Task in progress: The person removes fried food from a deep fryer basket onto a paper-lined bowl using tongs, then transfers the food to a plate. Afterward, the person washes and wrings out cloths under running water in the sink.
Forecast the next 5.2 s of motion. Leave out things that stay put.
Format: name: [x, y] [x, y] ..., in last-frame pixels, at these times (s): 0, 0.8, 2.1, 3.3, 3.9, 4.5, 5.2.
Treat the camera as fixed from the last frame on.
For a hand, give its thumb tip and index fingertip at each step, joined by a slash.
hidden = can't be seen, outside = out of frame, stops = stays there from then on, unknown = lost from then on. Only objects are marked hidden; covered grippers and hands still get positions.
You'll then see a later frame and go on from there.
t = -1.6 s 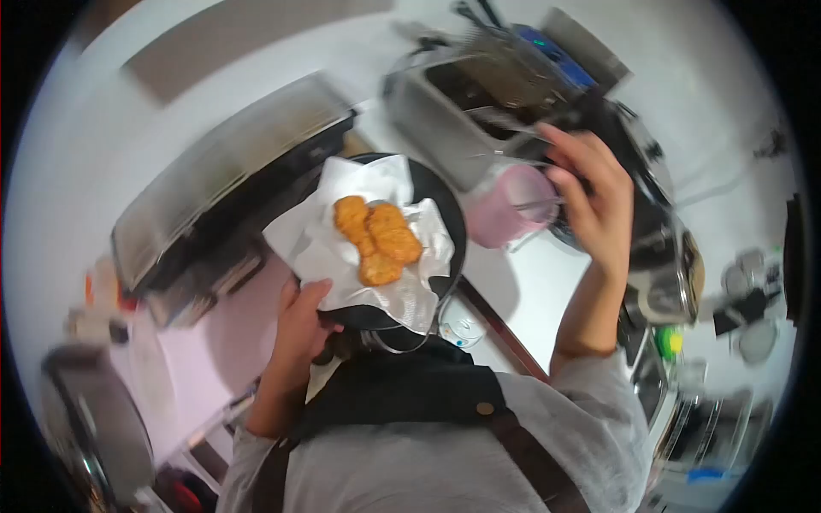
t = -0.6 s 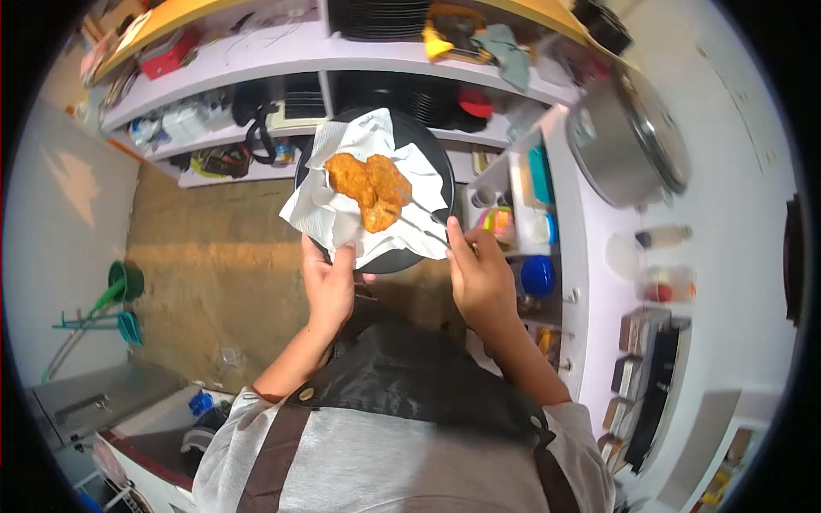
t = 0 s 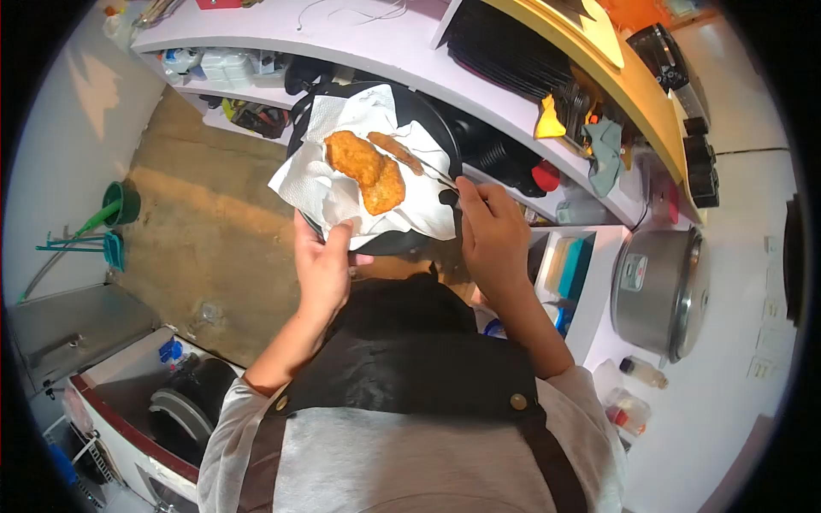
black bowl lined with paper towel: [372, 169] [488, 93] [422, 108] [432, 102] [433, 103] [442, 112] [430, 117]
metal tongs: [434, 172] outside [466, 101] outside [505, 99] [531, 82] outside
fried chicken piece: [395, 151] outside outside hidden hidden hidden hidden
fried chicken piece: [351, 156] [475, 83] [415, 94] outside stops
fried chicken piece: [384, 190] [505, 108] [438, 122] [447, 113] [444, 112] [471, 88] outside
left hand: [346, 220]/[324, 190] [477, 126]/[453, 110] [427, 157]/[394, 144] [423, 145]/[396, 130] [433, 155]/[390, 136] [426, 152]/[406, 135] [419, 162]/[396, 147]
right hand: [469, 209]/[464, 182] [596, 5]/outside [486, 127]/[475, 102] [634, 26]/[627, 9] [528, 104]/[522, 103] [555, 95]/[546, 95] [601, 2]/[600, 7]

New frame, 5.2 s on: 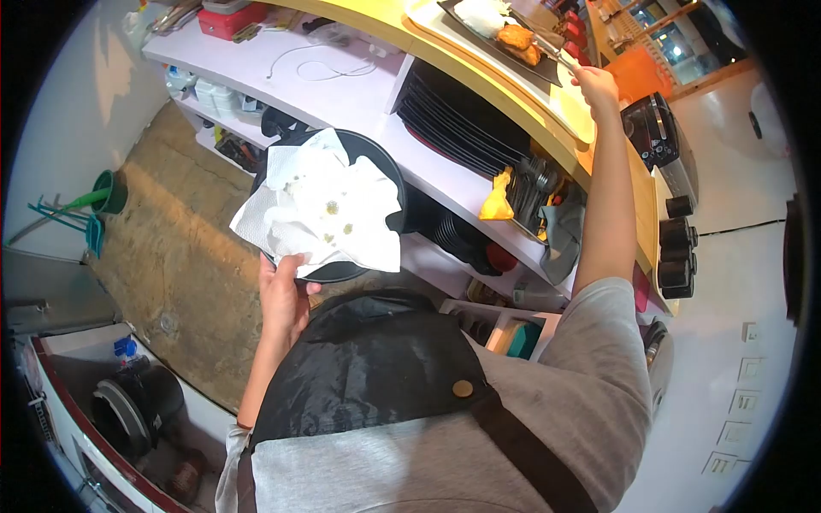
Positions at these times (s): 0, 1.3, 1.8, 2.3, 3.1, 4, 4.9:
black bowl lined with paper towel: [327, 205] [434, 465] [497, 510] [502, 504] [502, 504] hidden hidden
metal tongs: [554, 54] [436, 502] outside outside outside hidden hidden
left hand: [299, 254]/[289, 233] [417, 449]/[441, 440] [483, 511]/[488, 504] [504, 487]/[495, 483] [548, 445]/[545, 434] [309, 503]/[313, 499] [94, 478]/[92, 475]
right hand: [575, 66]/[575, 73] outside outside outside outside [222, 450]/[220, 447] [133, 308]/[135, 306]

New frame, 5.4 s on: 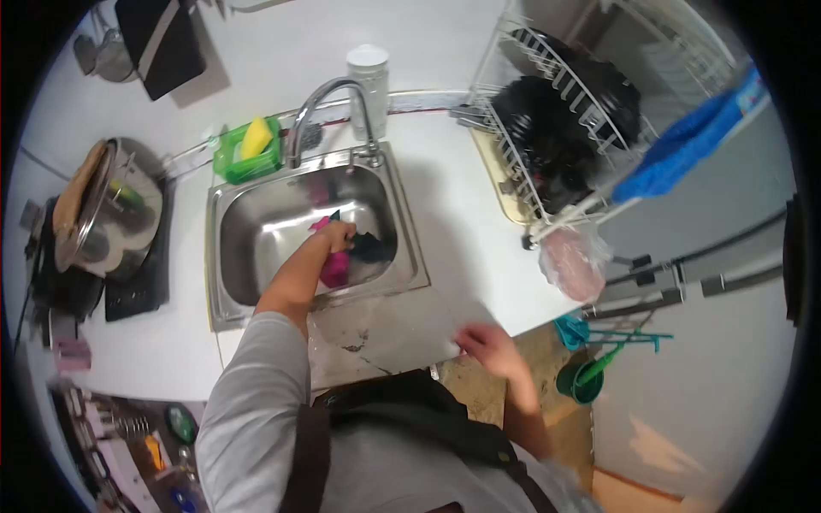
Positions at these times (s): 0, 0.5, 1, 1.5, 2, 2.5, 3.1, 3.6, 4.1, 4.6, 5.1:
dark teal cloth: [364, 244] [318, 233] [323, 234] [327, 236] [318, 243] [340, 254] stops
left hand: [350, 247]/[352, 235] [307, 227]/[300, 220] [309, 216]/[314, 202] [310, 218]/[316, 207] [310, 207]/[310, 197] [320, 216]/[320, 203] [271, 206]/[276, 200] [292, 251]/[301, 244] [262, 435]/[263, 433] [327, 428]/[324, 424] [327, 409]/[324, 406]
right hand: [459, 336]/[458, 345] [304, 188]/[302, 194] [274, 189]/[279, 196] [272, 190]/[282, 196] [278, 181]/[282, 188] [290, 199]/[302, 202] [319, 169]/[319, 171] [318, 254]/[313, 245] [450, 406]/[449, 398] [468, 324]/[467, 324] [467, 324]/[469, 324]

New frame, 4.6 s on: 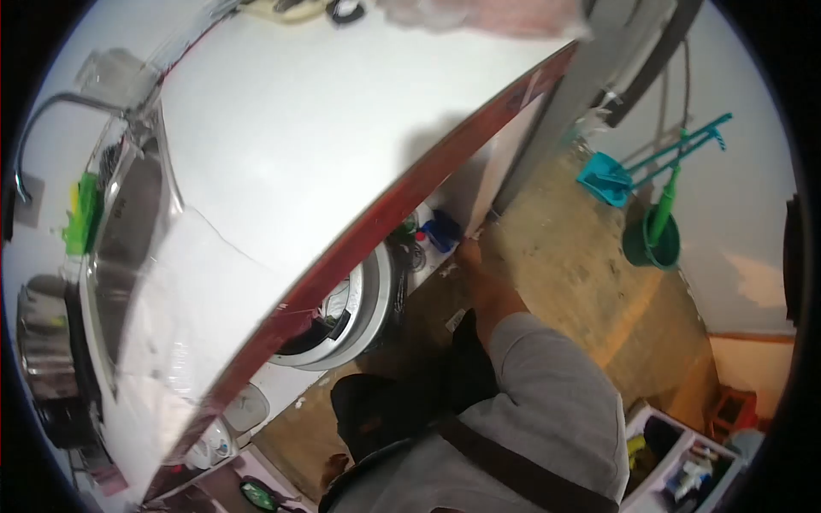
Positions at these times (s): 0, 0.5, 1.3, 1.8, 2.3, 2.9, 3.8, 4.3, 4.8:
blue detergent packet: [444, 231] [440, 231] hidden [70, 253] [65, 227] [49, 254] outside [523, 325] hidden
left hand: [347, 459]/[345, 454] [345, 433]/[343, 429] [82, 417]/[84, 374] [92, 438]/[95, 424] [102, 461]/[105, 452] [97, 446]/[98, 434] [428, 480]/[407, 438] [465, 366]/[456, 348] [311, 476]/[304, 472]

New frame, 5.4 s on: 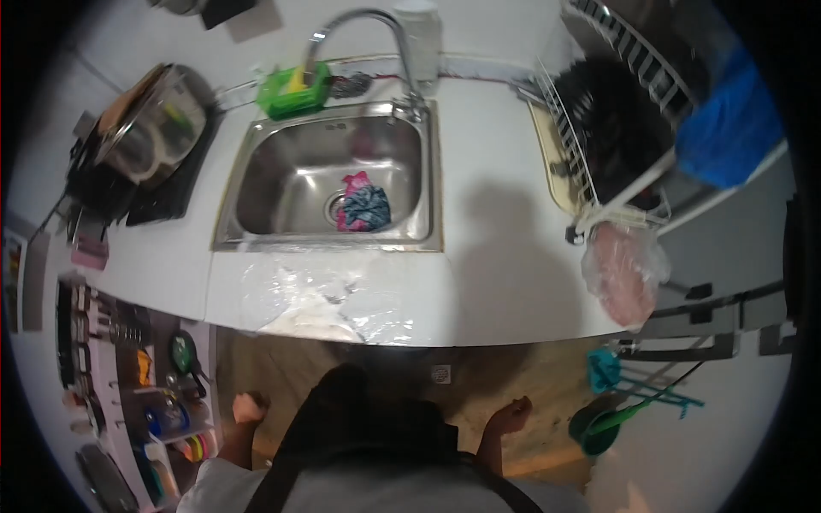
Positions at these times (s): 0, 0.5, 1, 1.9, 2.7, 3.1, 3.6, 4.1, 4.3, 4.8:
dark teal cloth: [368, 208] [368, 208] [370, 189] [369, 197] [340, 169] [354, 193] [343, 177] [347, 208] [348, 185] [338, 192]
left hand: [265, 399]/[259, 403] [217, 224]/[217, 229] [321, 166]/[332, 160] [336, 151]/[343, 152] [287, 116]/[296, 123] [325, 143]/[338, 150] [291, 138]/[308, 144] [333, 160]/[340, 166] [305, 150]/[313, 153] [330, 159]/[343, 167]
right hand: [515, 390]/[517, 390] [351, 192]/[343, 185] [321, 141]/[330, 143] [345, 142]/[350, 153] [333, 141]/[344, 137] [329, 140]/[331, 146] [332, 158]/[338, 156] [316, 149]/[326, 151] [336, 173]/[349, 171] [321, 156]/[327, 158]

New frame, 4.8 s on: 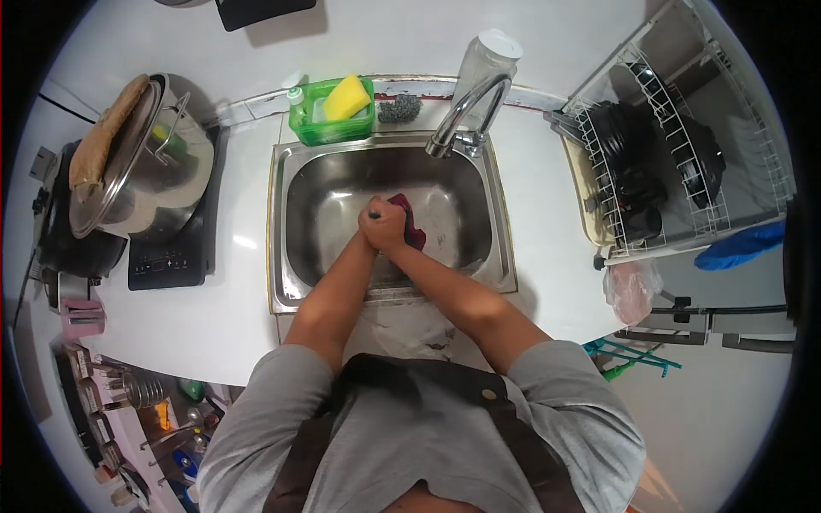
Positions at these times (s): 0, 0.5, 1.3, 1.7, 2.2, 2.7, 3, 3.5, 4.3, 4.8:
dark teal cloth: [376, 215] [387, 207] [397, 241] [392, 242] [378, 213] [381, 220] [387, 228] [391, 233] [384, 234] [391, 228]
left hand: [384, 193]/[400, 202] [351, 181]/[381, 190] [401, 200]/[410, 204] [391, 193]/[404, 202] [351, 185]/[354, 182] [351, 179]/[363, 190] [376, 193]/[385, 202] [386, 204]/[396, 207] [381, 193]/[395, 199] [378, 223]/[388, 224]
right hand: [382, 194]/[387, 196] [400, 190]/[402, 178] [394, 192]/[398, 199] [375, 199]/[379, 201] [405, 212]/[415, 212] [388, 197]/[387, 203] [382, 183]/[385, 190] [376, 200]/[379, 203] [368, 197]/[370, 201] [370, 185]/[378, 189]

